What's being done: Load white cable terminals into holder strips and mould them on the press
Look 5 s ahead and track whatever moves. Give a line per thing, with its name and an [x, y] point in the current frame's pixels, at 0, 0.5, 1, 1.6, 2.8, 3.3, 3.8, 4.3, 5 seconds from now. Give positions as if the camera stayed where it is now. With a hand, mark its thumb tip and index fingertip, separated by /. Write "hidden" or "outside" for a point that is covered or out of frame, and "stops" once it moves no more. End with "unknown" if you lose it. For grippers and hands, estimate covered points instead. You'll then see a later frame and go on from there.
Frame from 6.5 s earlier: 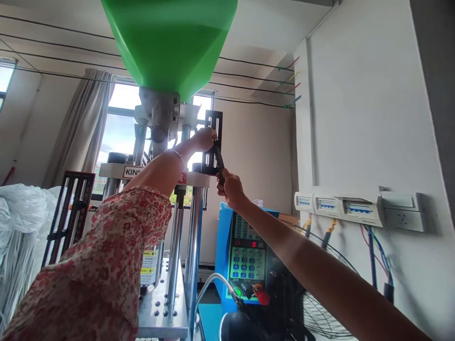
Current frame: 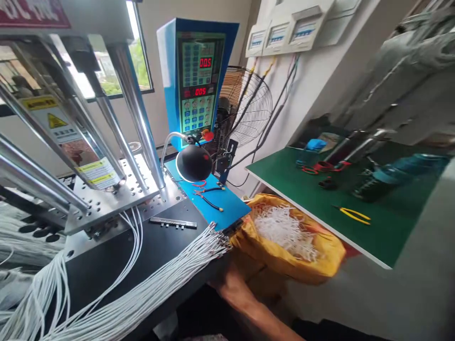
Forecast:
metal terminal holder strip: [173, 223] [173, 223] [173, 223] [173, 223] [166, 239] [152, 244] [154, 244] [150, 248] [156, 244]
small bunch of white cables: hidden hidden [171, 246] [175, 288] [155, 295] [156, 298] [152, 297] [157, 295] [154, 298]

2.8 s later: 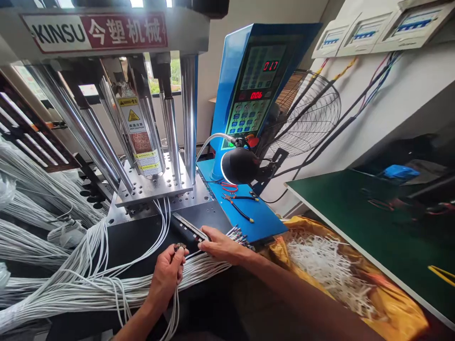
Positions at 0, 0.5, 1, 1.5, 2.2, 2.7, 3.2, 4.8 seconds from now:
metal terminal holder strip: [192, 229] [179, 231] [181, 230] [177, 233] [183, 232] [176, 241] [178, 239] [200, 234]
small bunch of white cables: [176, 275] [176, 277] [173, 275] [177, 276] [174, 277] [175, 281] [175, 277] [189, 253]
left hand: [184, 246]/[187, 253] [186, 246]/[187, 258] [178, 245]/[180, 252] [184, 246]/[184, 258] [176, 240]/[179, 248] [174, 241]/[178, 253] [167, 238]/[168, 247] [161, 206]/[164, 207]
right hand: [199, 242]/[202, 242] [188, 236]/[193, 247] [189, 236]/[194, 246] [188, 239]/[194, 249] [190, 238]/[196, 248] [187, 244]/[194, 254] [188, 243]/[195, 253] unknown

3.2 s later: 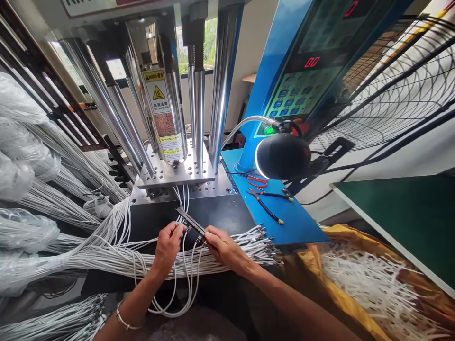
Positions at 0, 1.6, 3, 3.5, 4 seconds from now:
metal terminal holder strip: [194, 225] [217, 224] stops
small bunch of white cables: [189, 260] [204, 242] stops
small bunch of white cables: [184, 200] [170, 206] hidden hidden hidden
left hand: [184, 224]/[184, 233] [180, 192]/[182, 193] unknown

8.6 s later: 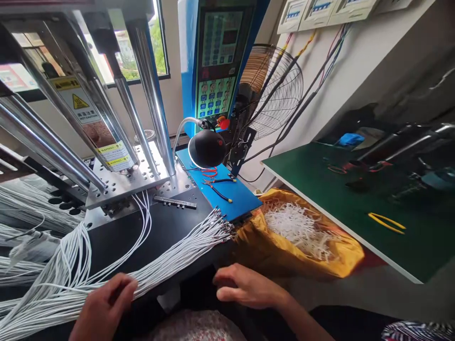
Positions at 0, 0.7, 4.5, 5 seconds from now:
right hand: [220, 288]/[220, 287] [202, 244]/[201, 252] unknown

